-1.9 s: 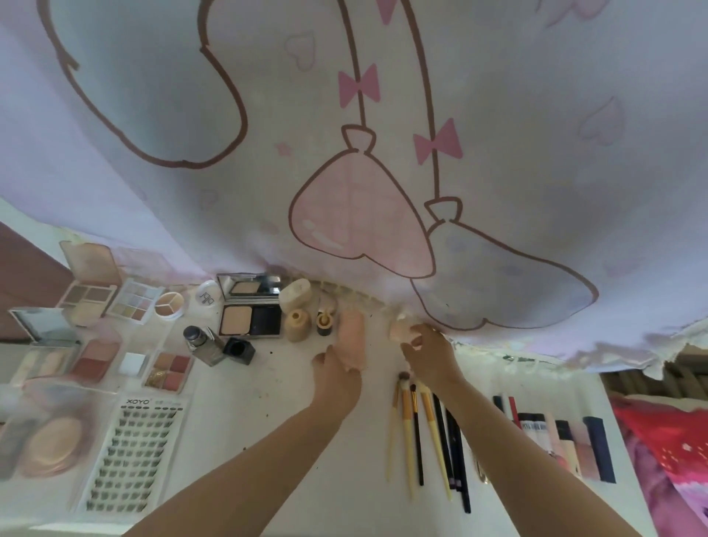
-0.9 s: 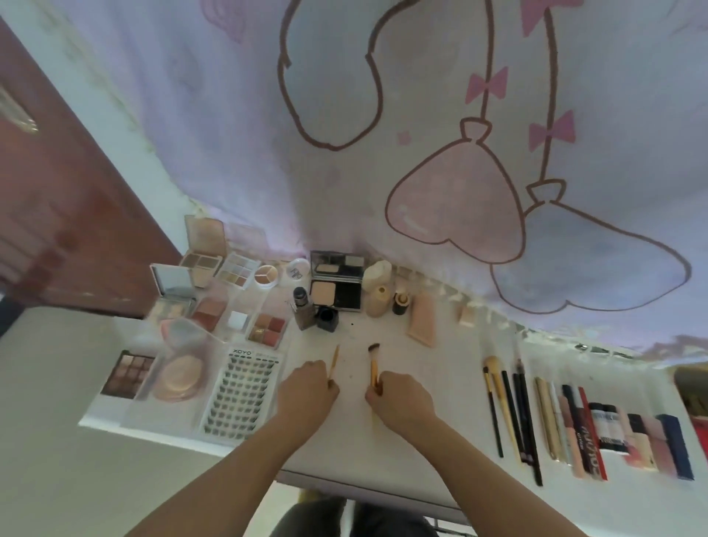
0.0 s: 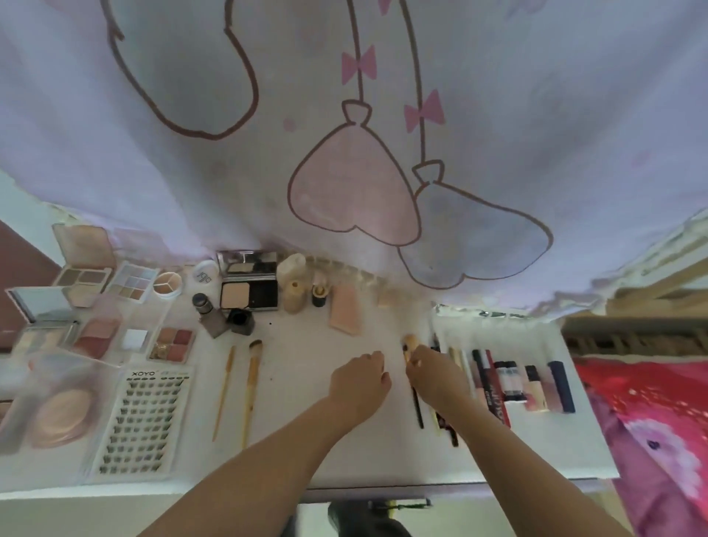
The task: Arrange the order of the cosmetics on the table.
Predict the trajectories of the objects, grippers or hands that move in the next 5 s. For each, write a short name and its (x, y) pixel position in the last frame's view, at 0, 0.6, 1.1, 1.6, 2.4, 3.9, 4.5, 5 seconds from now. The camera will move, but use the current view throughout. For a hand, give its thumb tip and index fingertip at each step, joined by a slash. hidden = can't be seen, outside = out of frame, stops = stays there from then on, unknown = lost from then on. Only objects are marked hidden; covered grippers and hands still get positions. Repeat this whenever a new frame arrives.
thin black brush with gold ferrule: (414, 390) (374, 391) (258, 388) (250, 391) stops
yellow brush with pale bristles: (420, 376) (413, 372) (286, 384) (268, 381) stops
slim black makeup pencil: (434, 384) (434, 384) (434, 384) (434, 384) (410, 372) (278, 383) stops
black pencil cap: hidden hidden hidden hidden (432, 343) (293, 394) stops
slim black makeup pencil: (442, 386) (442, 386) (442, 386) (442, 386) (442, 386) (442, 386) (437, 386) (420, 376)
left hand: (385, 366)/(377, 365) (370, 366)/(365, 366) (258, 369)/(257, 350) (316, 358)/(309, 353) (410, 368)/(401, 373) (277, 376)/(274, 373) (429, 381)/(422, 372) (412, 379)/(406, 376)
right hand: (415, 359)/(412, 363) (403, 365)/(414, 369) (282, 373)/(296, 376) (343, 346)/(353, 358) (418, 343)/(427, 353) (305, 377)/(311, 387) (438, 346)/(435, 357) (417, 349)/(423, 366)

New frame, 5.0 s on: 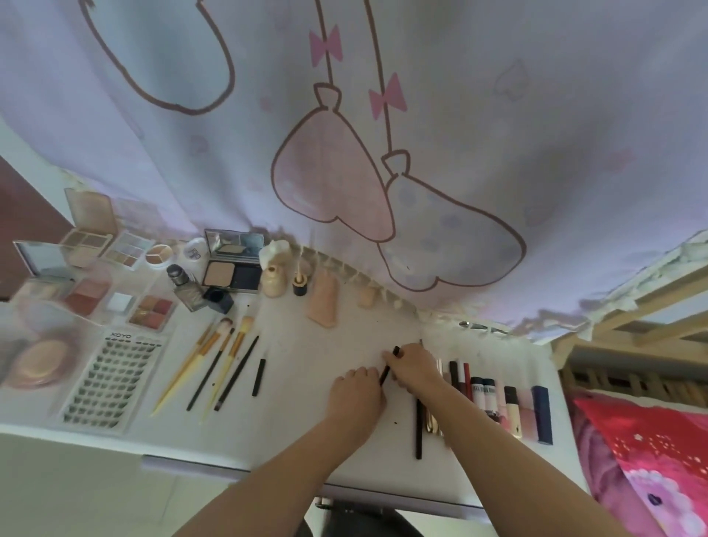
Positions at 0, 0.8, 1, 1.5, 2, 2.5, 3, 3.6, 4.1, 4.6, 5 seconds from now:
slim black makeup pencil: (382, 378) (269, 388) (271, 379) (249, 377) stops
black pencil cap: (395, 353) (319, 348) (297, 355) (267, 366) stops
long black eyebrow pencil: (419, 405) (419, 405) (419, 405) (419, 405) (419, 405) (371, 393) (286, 429) (276, 382) (268, 379) stops
clear pencil cap: hidden hidden hidden hidden hidden (394, 322) (366, 339) hidden hidden hidden hidden
gold mascara tube: (433, 419) (433, 419) (433, 419) (433, 419) (433, 419) (433, 419) (433, 419) (433, 419) (351, 396) (345, 348) (331, 344)
mascara wand with gold handle: (418, 365) (418, 365) (418, 365) (418, 365) (418, 365) (418, 365) (418, 365) (418, 365) (354, 359) (372, 341) (364, 336)
left hand: (375, 380)/(371, 377) (278, 374)/(266, 388) (273, 365)/(268, 374) (262, 357)/(258, 361) (401, 385)/(396, 380) (383, 362)/(374, 381) (310, 400)/(297, 419) (282, 353)/(279, 357) (352, 378)/(343, 372) (352, 349)/(344, 347) (349, 336)/(336, 351)
right hand: (386, 350)/(390, 369) (331, 342)/(324, 348) (307, 358)/(311, 358) (277, 357)/(294, 372) (421, 331)/(434, 332) (389, 322)/(397, 335) (369, 332)/(361, 341) (305, 367)/(313, 375) (363, 341)/(382, 346) (364, 319)/(369, 350) (361, 315)/(359, 340)

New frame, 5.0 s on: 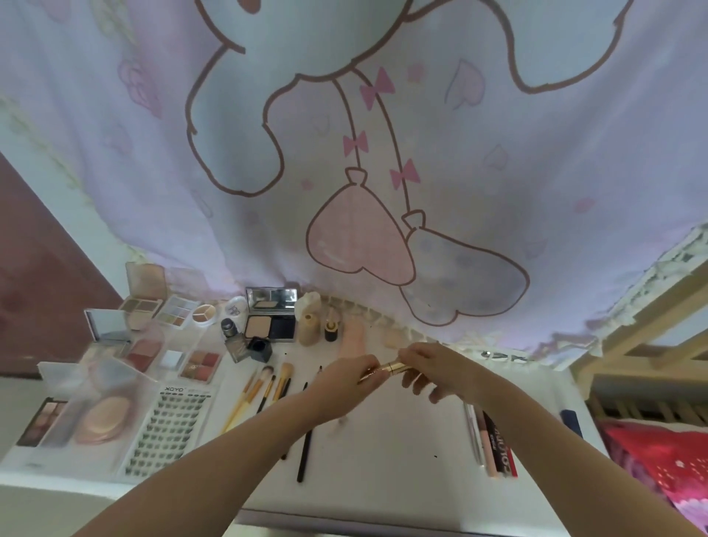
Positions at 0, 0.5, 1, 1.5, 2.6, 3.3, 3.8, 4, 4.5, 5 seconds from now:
gold mascara tube: (376, 373) (373, 383) (370, 389) (359, 384) (349, 416) (342, 413) (333, 421) stops
mascara wand with gold handle: (403, 365) (407, 378) (402, 384) (393, 379) (431, 394) (356, 431) stops
slim silver mascara tube: (476, 441) (476, 441) (476, 441) (476, 441) (476, 441) (476, 441) (476, 441) (477, 441) (419, 398) (359, 386)
thin mascara wand with silver handle: (466, 400) (466, 400) (466, 400) (466, 400) (466, 400) (466, 400) (467, 406) (467, 411) (439, 393) (380, 381)
left hand: (388, 369)/(378, 384) (387, 378)/(377, 387) (383, 382)/(372, 393) (370, 380)/(362, 386) (357, 411)/(357, 422) (350, 403)/(337, 402) (461, 422)/(453, 421) (462, 414)/(456, 411) (416, 396)/(409, 405) (364, 385)/(363, 395)
right hand: (396, 348)/(397, 372) (398, 356)/(403, 387) (396, 366)/(401, 391) (384, 355)/(388, 387) (429, 399)/(421, 397) (354, 421)/(366, 433) (466, 380)/(476, 388) (459, 384)/(470, 394) (427, 377)/(441, 405) (377, 372)/(379, 386)

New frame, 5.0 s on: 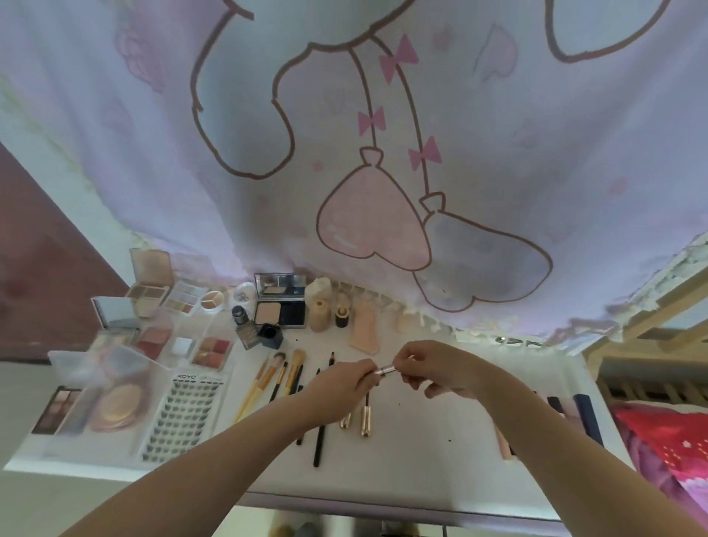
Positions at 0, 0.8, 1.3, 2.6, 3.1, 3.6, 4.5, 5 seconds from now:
slim silver mascara tube: (375, 373) (391, 367) (376, 373) (370, 409) stops
thin mascara wand with silver handle: (395, 368) (420, 363) (432, 362) (384, 417) stops
slim peach makeup tube: (503, 444) (503, 444) (503, 444) (503, 444) (481, 407) (425, 355) (408, 347) (411, 350)
left hand: (379, 372)/(377, 382) (397, 366)/(395, 373) (387, 372)/(383, 380) (458, 394)/(447, 394) (475, 410)/(464, 403) (424, 353)/(415, 367) (410, 342)/(406, 353) (417, 346)/(409, 355)
right hand: (393, 359)/(395, 373) (409, 343)/(416, 376) (432, 359)/(434, 367) (494, 383)/(490, 388) (476, 380)/(486, 398) (439, 336)/(444, 353) (425, 336)/(429, 350) (430, 322)/(433, 359)

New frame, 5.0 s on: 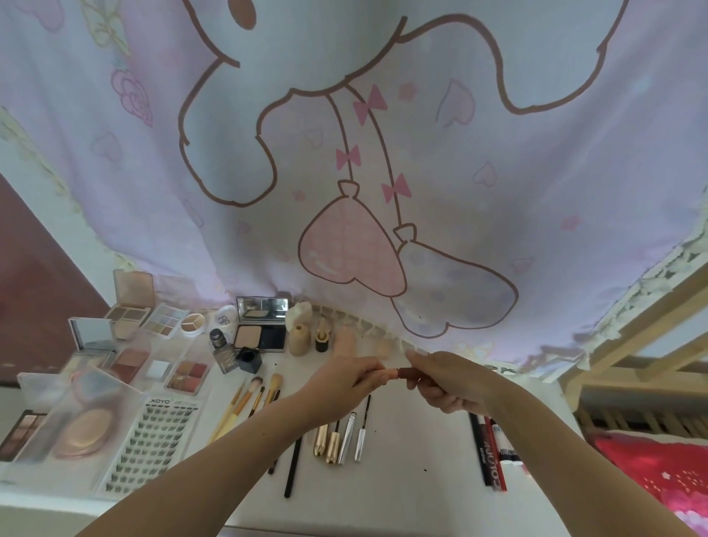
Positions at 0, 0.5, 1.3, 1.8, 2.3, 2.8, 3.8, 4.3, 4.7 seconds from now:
slim peach makeup tube: (382, 375) (381, 378) (376, 408) (373, 431) stops
makeup wand with brownish pink handle: (410, 373) (411, 376) (433, 404) (394, 440) (383, 440) stops
black eyeliner pen: (481, 450) (481, 450) (481, 450) (481, 450) (481, 450) (466, 439) (415, 428) (391, 429) (388, 429)
black eyeliner cap: hidden hidden hidden hidden hidden (460, 407) (437, 419) (410, 429) (396, 431)
left hand: (390, 371)/(383, 381) (386, 373)/(381, 383) (383, 398)/(375, 418) (378, 420)/(365, 412) (469, 432)/(455, 427) (462, 426)/(448, 428) (413, 421)/(414, 424) (398, 412)/(382, 407) (471, 429)/(459, 427)
right hand: (403, 348)/(405, 385) (404, 367)/(406, 382) (431, 406)/(429, 411) (389, 434)/(399, 443) (471, 393)/(476, 403) (457, 402)/(466, 412) (445, 426)/(436, 425) (403, 419)/(413, 435) (482, 400)/(482, 407)

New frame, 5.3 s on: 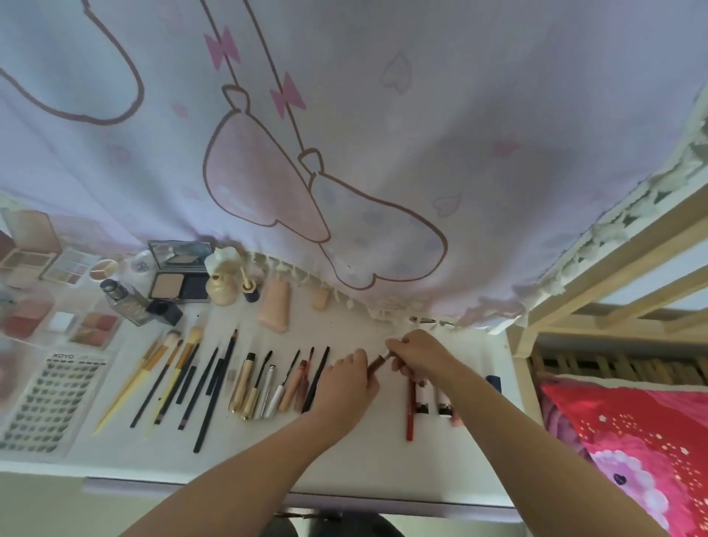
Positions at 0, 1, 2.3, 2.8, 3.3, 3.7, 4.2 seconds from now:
dark brown lettered lip gloss tube: (375, 365) (327, 342) (318, 332) (319, 337) (304, 339) (300, 339) (331, 384)
lip gloss wand with clear handle: (395, 350) (366, 335) (358, 327) (357, 331) (370, 336) (413, 350) (352, 405)
left hand: (372, 370)/(363, 364) (339, 333)/(335, 340) (331, 324)/(328, 327) (329, 326)/(328, 326) (317, 331)/(315, 333) (308, 344)/(311, 342) (343, 361)/(325, 355)
right hand: (387, 340)/(390, 358) (358, 324)/(359, 347) (353, 318)/(355, 339) (350, 326)/(353, 337) (364, 333)/(361, 347) (405, 342)/(404, 358) (359, 420)/(360, 408)

